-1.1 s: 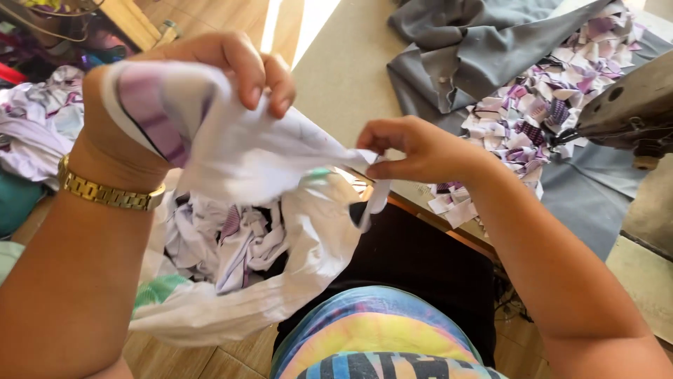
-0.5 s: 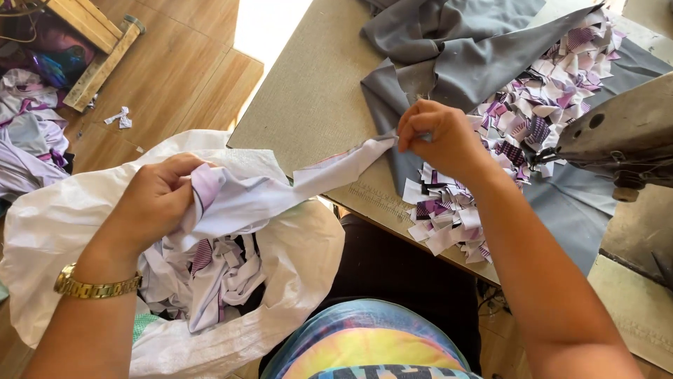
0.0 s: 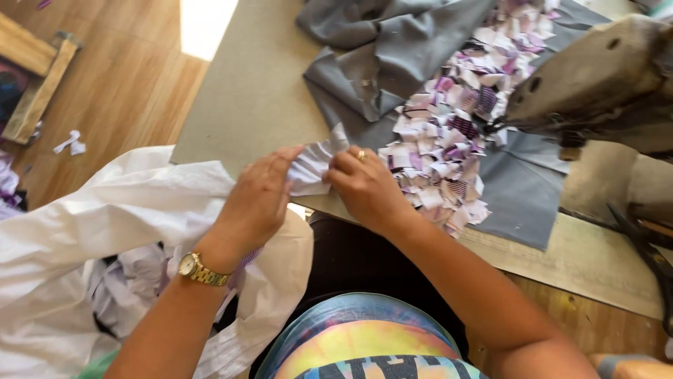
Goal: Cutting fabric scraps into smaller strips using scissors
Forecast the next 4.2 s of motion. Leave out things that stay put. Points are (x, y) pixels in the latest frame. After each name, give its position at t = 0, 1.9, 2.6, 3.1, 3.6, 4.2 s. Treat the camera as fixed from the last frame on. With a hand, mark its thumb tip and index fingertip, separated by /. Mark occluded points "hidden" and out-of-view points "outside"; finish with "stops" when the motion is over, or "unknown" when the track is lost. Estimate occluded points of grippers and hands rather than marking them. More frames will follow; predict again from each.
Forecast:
black tailor scissors: (647, 251) (647, 251) (647, 251) (658, 260) (622, 304) (382, 255)
white and purple fabric scrap: (307, 171) (264, 158) (283, 145) (283, 162) (295, 166) (276, 163)
left hand: (282, 186)/(300, 154) (254, 159)/(245, 117) (286, 184)/(286, 156) (278, 185)/(276, 160) (289, 209)/(300, 187) (283, 215)/(281, 183)
right hand: (337, 177)/(332, 181) outside outside (652, 304)/(670, 292) (629, 368)/(613, 330) (412, 291)/(402, 290)

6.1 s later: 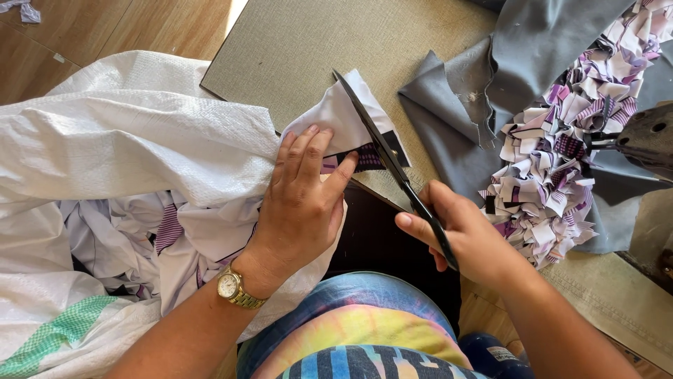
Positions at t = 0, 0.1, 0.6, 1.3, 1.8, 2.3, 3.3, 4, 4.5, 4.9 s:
black tailor scissors: (400, 177) (399, 171) (455, 244) (422, 221) (412, 202) (398, 187) (424, 197) (459, 250) (420, 219) (418, 209)
white and purple fabric scrap: (342, 124) (338, 122) (330, 111) (327, 120) (326, 119) (328, 123) (340, 116) (338, 126) stops
left hand: (338, 188)/(354, 155) (335, 189)/(353, 154) (322, 182)/(330, 142) (307, 187)/(336, 153) (304, 186)/(331, 156) (304, 187)/(331, 160) (321, 177)/(341, 137) (299, 166)/(323, 148) (297, 167)/(322, 152) (296, 171)/(324, 153)
right hand: (399, 221)/(426, 223) (401, 212)/(429, 214) (470, 292)/(478, 287) (429, 268)/(452, 265) (420, 250)/(444, 245) (407, 235)/(437, 229) (436, 243)/(458, 240) (472, 300)/(475, 295) (430, 268)/(456, 267) (429, 255)/(454, 254)

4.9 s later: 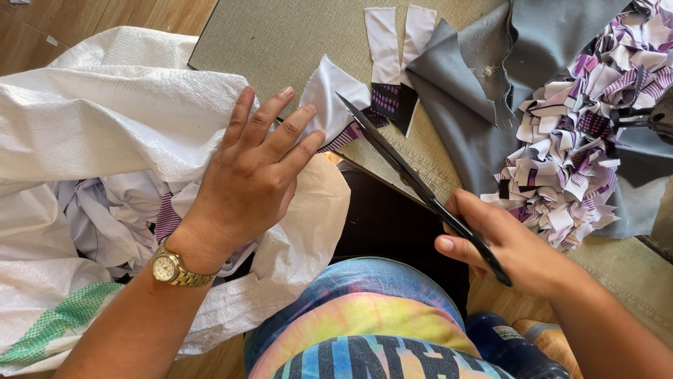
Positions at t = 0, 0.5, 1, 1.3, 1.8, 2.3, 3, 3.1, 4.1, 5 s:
black tailor scissors: (424, 192) (432, 196) (450, 215) (398, 176) (436, 161) (433, 177) (430, 205) (430, 208) (407, 204) (394, 180)
white and purple fabric scrap: (332, 100) (330, 103) (321, 109) (321, 114) (339, 88) (324, 119) (315, 118) (328, 118) (323, 109) (324, 106)
left hand: (292, 154)/(321, 134) (294, 165)/(335, 131) (290, 165)/(330, 132) (295, 164)/(332, 136) (313, 154)/(348, 106) (282, 167)/(278, 160) (274, 138)/(270, 116) (268, 142)/(295, 97) (323, 138)/(312, 120) (323, 138)/(311, 118)
right hand: (435, 241)/(462, 240) (442, 242)/(470, 240) (461, 259)/(479, 259) (408, 229)/(435, 223) (441, 213)/(465, 211) (440, 224)/(471, 223) (439, 253)/(477, 252) (438, 258)/(468, 256) (416, 257)/(433, 254) (399, 226)/(430, 226)

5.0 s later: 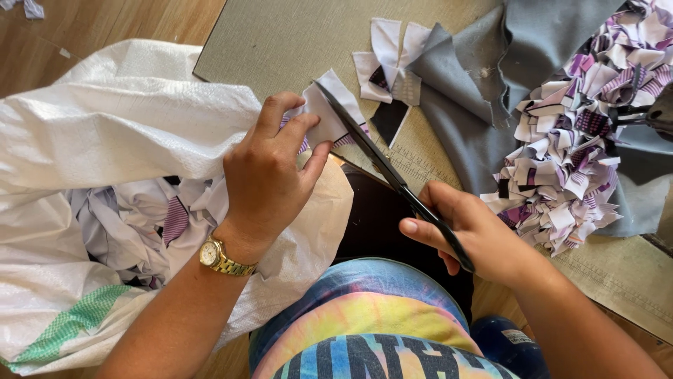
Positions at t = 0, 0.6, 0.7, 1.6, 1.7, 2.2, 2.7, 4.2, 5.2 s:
black tailor scissors: (395, 181) (410, 191) (410, 192) (389, 201) (387, 202) (381, 184) (409, 158) (421, 161) (551, 198)
white and purple fabric scrap: (326, 111) (330, 105) (325, 106) (316, 105) (316, 106) (313, 104) (312, 101) (286, 148) (356, 327)
left hand: (325, 141)/(313, 122) (302, 120)/(317, 98) (287, 117)/(311, 103) (320, 130)/(294, 100) (320, 130)/(293, 99) (319, 130)/(294, 99) (328, 126)/(301, 96) (299, 113)/(300, 104) (334, 305)/(332, 290)
right hand: (401, 226)/(432, 226) (414, 236)/(445, 238) (414, 240)/(446, 242) (395, 253)/(413, 251) (393, 253)/(416, 249) (386, 236)/(416, 233) (403, 210)/(433, 213) (423, 213)/(443, 215) (462, 283)/(497, 254)

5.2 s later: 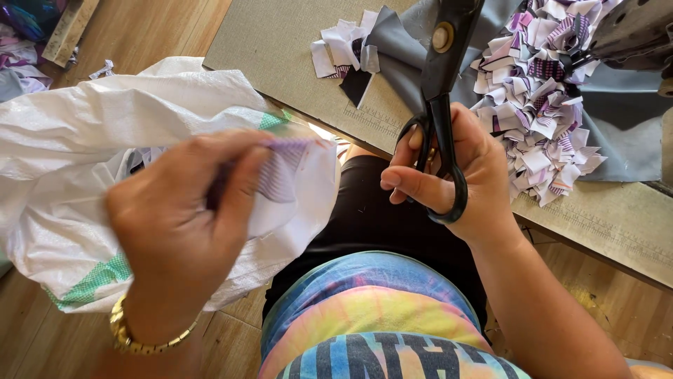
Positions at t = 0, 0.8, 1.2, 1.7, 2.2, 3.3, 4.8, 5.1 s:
black tailor scissors: (440, 84) (357, 114) (370, 58) (377, 128) (371, 138) (359, 149) (371, 141) (376, 138)
white and purple fabric scrap: (279, 179) (317, 212) (274, 86) (281, 64) (283, 78) (284, 81) (296, 92) (289, 94)
left hand: (253, 150)/(257, 146) (308, 214)/(317, 191) (269, 83)/(250, 49) (292, 93)/(274, 47) (305, 111)/(283, 77) (296, 103)/(273, 69) (305, 106)/(296, 81) (260, 102)/(248, 91)
right hand: (388, 175)/(417, 150) (338, 204)/(354, 173) (351, 97)/(375, 96) (381, 170)/(405, 168) (377, 170)/(399, 172) (369, 194)/(392, 194) (378, 177)/(408, 173) (382, 174)/(413, 175)

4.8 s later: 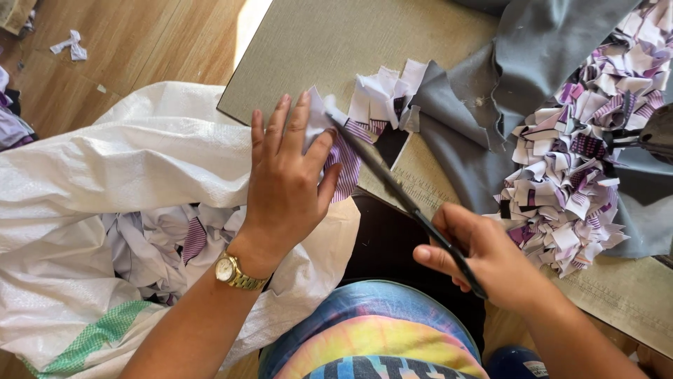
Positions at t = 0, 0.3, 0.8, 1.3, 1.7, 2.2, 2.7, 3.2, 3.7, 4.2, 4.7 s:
black tailor scissors: (408, 205) (412, 199) (405, 211) (428, 218) (398, 219) (429, 225) (450, 211) (469, 196) (462, 282) (502, 336) (628, 330)
white and purple fabric scrap: (331, 147) (323, 150) (292, 169) (282, 139) (298, 136) (302, 143) (260, 241) (345, 288) (391, 316) (435, 358) (492, 343)
small bunch of cut fabric strips: (385, 105) (385, 105) (385, 105) (385, 105) (385, 105) (385, 105) (385, 105) (385, 105) (390, 99) (651, 276) outside
left hand: (340, 163)/(332, 135) (290, 156)/(278, 146) (273, 186)/(284, 152) (320, 172)/(317, 137) (321, 158)/(310, 131) (311, 145)/(286, 90) (248, 231)/(239, 221) (354, 295)/(377, 282) (381, 118)/(392, 91) (611, 249)/(627, 246) (641, 326)/(601, 322)
right hand: (415, 251)/(445, 245) (416, 243)/(449, 245) (412, 251)/(445, 251) (435, 266)/(458, 262) (407, 270)/(426, 265) (436, 272)/(458, 268) (462, 277)/(483, 268) (438, 297)/(455, 250) (434, 348)/(463, 330) outside/(483, 367) (518, 368)/(550, 344)

